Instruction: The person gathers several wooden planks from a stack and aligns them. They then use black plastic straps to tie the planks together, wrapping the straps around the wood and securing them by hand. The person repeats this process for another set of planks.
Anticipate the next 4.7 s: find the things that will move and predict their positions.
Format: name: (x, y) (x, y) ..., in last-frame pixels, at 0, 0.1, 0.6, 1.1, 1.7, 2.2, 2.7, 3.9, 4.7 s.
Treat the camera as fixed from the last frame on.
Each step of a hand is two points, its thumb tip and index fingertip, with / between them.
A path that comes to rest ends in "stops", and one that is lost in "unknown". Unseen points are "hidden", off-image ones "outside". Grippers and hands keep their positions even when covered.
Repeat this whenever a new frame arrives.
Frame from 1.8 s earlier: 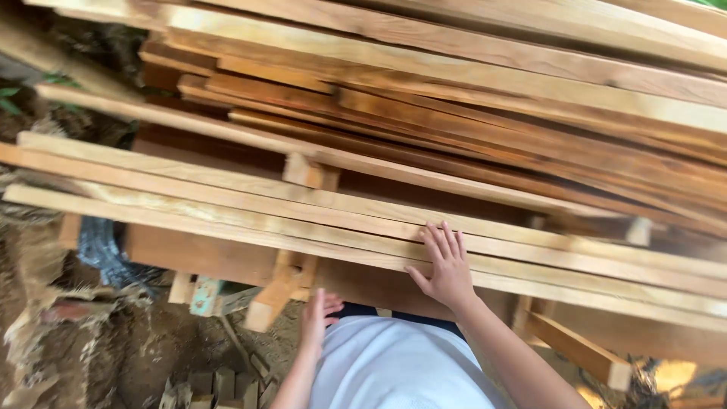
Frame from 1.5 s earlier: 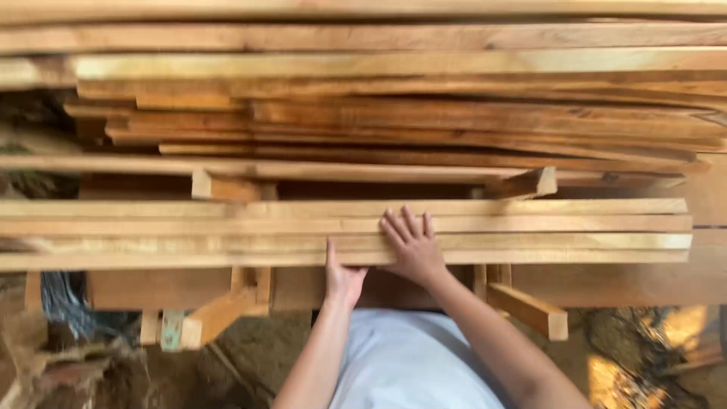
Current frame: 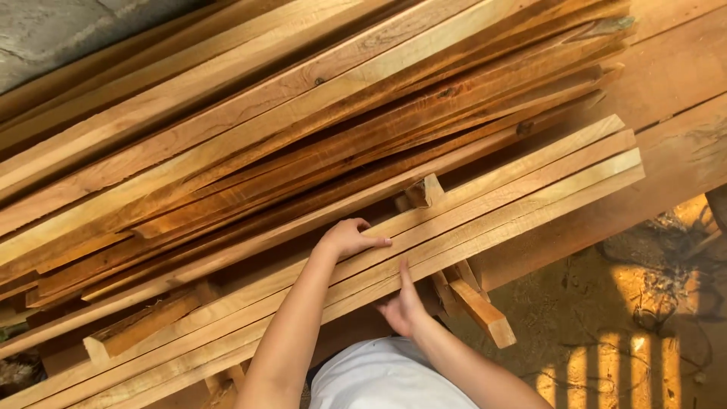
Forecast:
bundle of light wooden planks: (324, 286) (325, 294) (320, 289) (312, 278) (291, 302) (307, 297) (321, 295) (317, 280) (289, 290)
left hand: (388, 242)/(370, 232) (389, 245)/(366, 224) (337, 300)/(311, 278) (320, 298)/(302, 278) (113, 402)/(154, 391) (134, 378)/(163, 367) (157, 370)/(181, 361) (164, 347)/(187, 346) (100, 398)/(129, 401)
right hand: (406, 248)/(394, 266) (403, 250)/(391, 268) (329, 292)/(332, 275) (308, 282)/(312, 250) (102, 397)/(126, 342) (53, 367)/(133, 329) (72, 349)/(137, 323) (111, 360)/(106, 329) (83, 367)/(112, 334)

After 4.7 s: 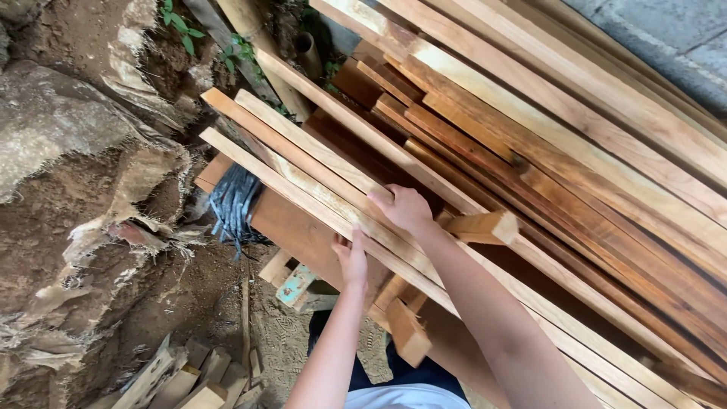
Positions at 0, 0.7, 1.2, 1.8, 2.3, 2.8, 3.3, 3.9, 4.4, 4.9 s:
bundle of light wooden planks: (483, 304) (493, 302) (488, 291) (488, 291) (488, 291) (488, 291) (488, 291) (488, 291) (485, 299) (480, 290)
black plastic strap: hidden hidden hidden hidden (269, 228) (301, 243) (280, 231) (385, 239) (403, 241) (404, 235)
left hand: (356, 225)/(334, 237) (329, 238)/(324, 233) (237, 214)/(231, 209) (253, 211)/(250, 205) (260, 216)/(268, 211) (273, 224)/(271, 218) (275, 222)/(272, 215) (289, 213)/(288, 212) (330, 227)/(357, 222) (343, 234)/(363, 232)
right hand: (373, 196)/(386, 192) (351, 185)/(372, 170) (245, 211)/(246, 204) (269, 207)/(279, 210) (282, 217)/(284, 215) (308, 232)/(310, 233) (287, 248)/(280, 253) (394, 178)/(393, 171) (386, 192)/(386, 188) (385, 190)/(386, 193)

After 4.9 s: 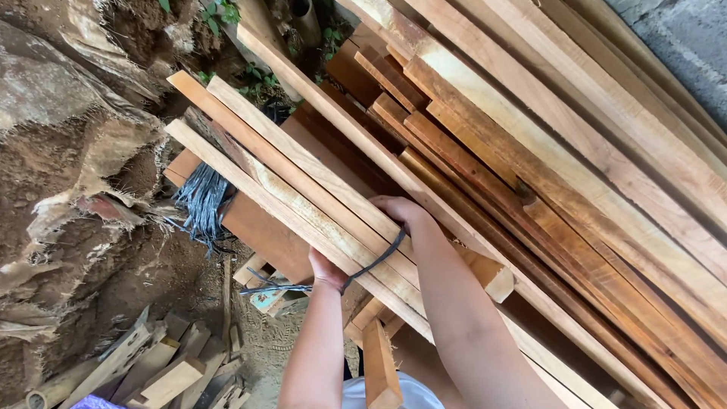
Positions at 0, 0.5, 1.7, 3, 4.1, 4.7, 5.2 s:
bundle of light wooden planks: (460, 318) (457, 325) (464, 346) stops
black plastic strap: (386, 253) (385, 257) (369, 265) (347, 247) (395, 281) (393, 253) (400, 233)
left hand: (321, 240)/(343, 238) (336, 249)/(353, 250) (347, 316)/(350, 311) (363, 269)/(373, 263) (399, 269)/(396, 286) (410, 231)/(416, 254) (366, 210)/(370, 203)
right hand: (370, 202)/(372, 204) (370, 194)/(386, 206) (409, 248)/(407, 239) (338, 263)/(349, 250) (420, 225)/(403, 234) (405, 251)/(410, 232) (405, 240)/(400, 235)

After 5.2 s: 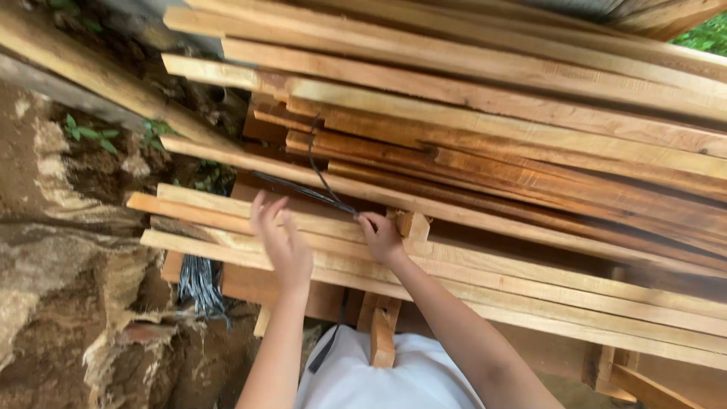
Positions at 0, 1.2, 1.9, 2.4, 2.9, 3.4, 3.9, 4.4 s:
black plastic strap: (351, 212) (347, 216) (354, 232) (353, 238) stops
left hand: (292, 207)/(295, 201) (326, 305)/(326, 302) (360, 211)/(358, 203) (341, 242)/(340, 244) (354, 237)/(354, 239) stops
right hand: (357, 215)/(354, 214) (354, 221)/(350, 211) (355, 231)/(362, 235) (358, 221)/(360, 227) (356, 222)/(359, 222) (359, 232)/(351, 228) (366, 236)/(364, 243) (362, 236)/(353, 228)

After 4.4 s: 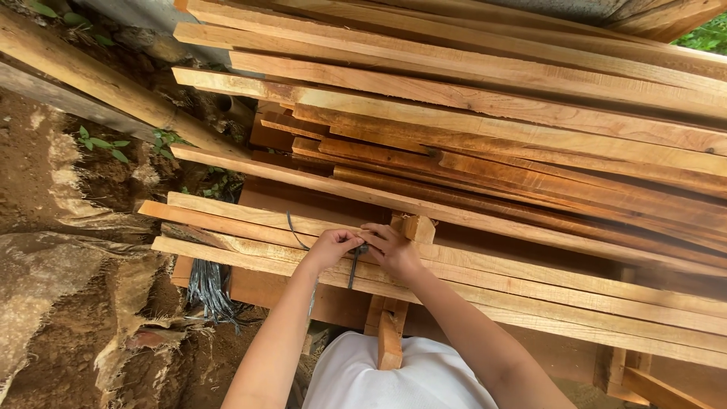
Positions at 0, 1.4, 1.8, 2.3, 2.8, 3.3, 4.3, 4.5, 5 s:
black plastic strap: (359, 250) (362, 240) (363, 244) (362, 236) (362, 240) (362, 245) (365, 235) stops
left hand: (359, 243)/(358, 246) (360, 252)/(356, 273) (359, 237)/(361, 253) (359, 242)/(363, 259) (360, 242)/(360, 263) (368, 253)/(364, 268) (360, 234)/(358, 251) stops
right hand: (368, 244)/(359, 236) (366, 211)/(368, 222) (367, 204)/(368, 215) (368, 202)/(360, 213) (369, 208)/(370, 216) (367, 208)/(369, 211) (367, 207)/(368, 218) (367, 212)/(365, 220) (369, 212)/(369, 216)

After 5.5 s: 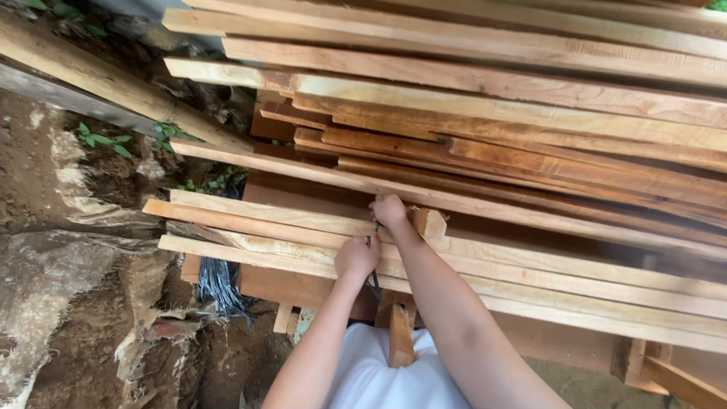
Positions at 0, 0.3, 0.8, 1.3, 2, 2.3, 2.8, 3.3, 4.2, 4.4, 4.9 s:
left hand: (376, 233)/(371, 253) (377, 233)/(375, 249) (377, 233)/(373, 251) (374, 234)/(376, 260) (374, 235)/(376, 256) (377, 237)/(376, 257) (351, 216)/(367, 229) (370, 165)/(378, 196) (366, 218)/(365, 219) stops
right hand: (375, 201)/(374, 210) (375, 214)/(376, 219) (378, 205)/(373, 217) (374, 203)/(372, 210) (383, 218)/(378, 217) (376, 213)/(375, 214) (371, 209)/(374, 207) (373, 213)/(370, 217) (375, 218)/(379, 211) (379, 223)/(372, 214) (379, 227)/(375, 222)

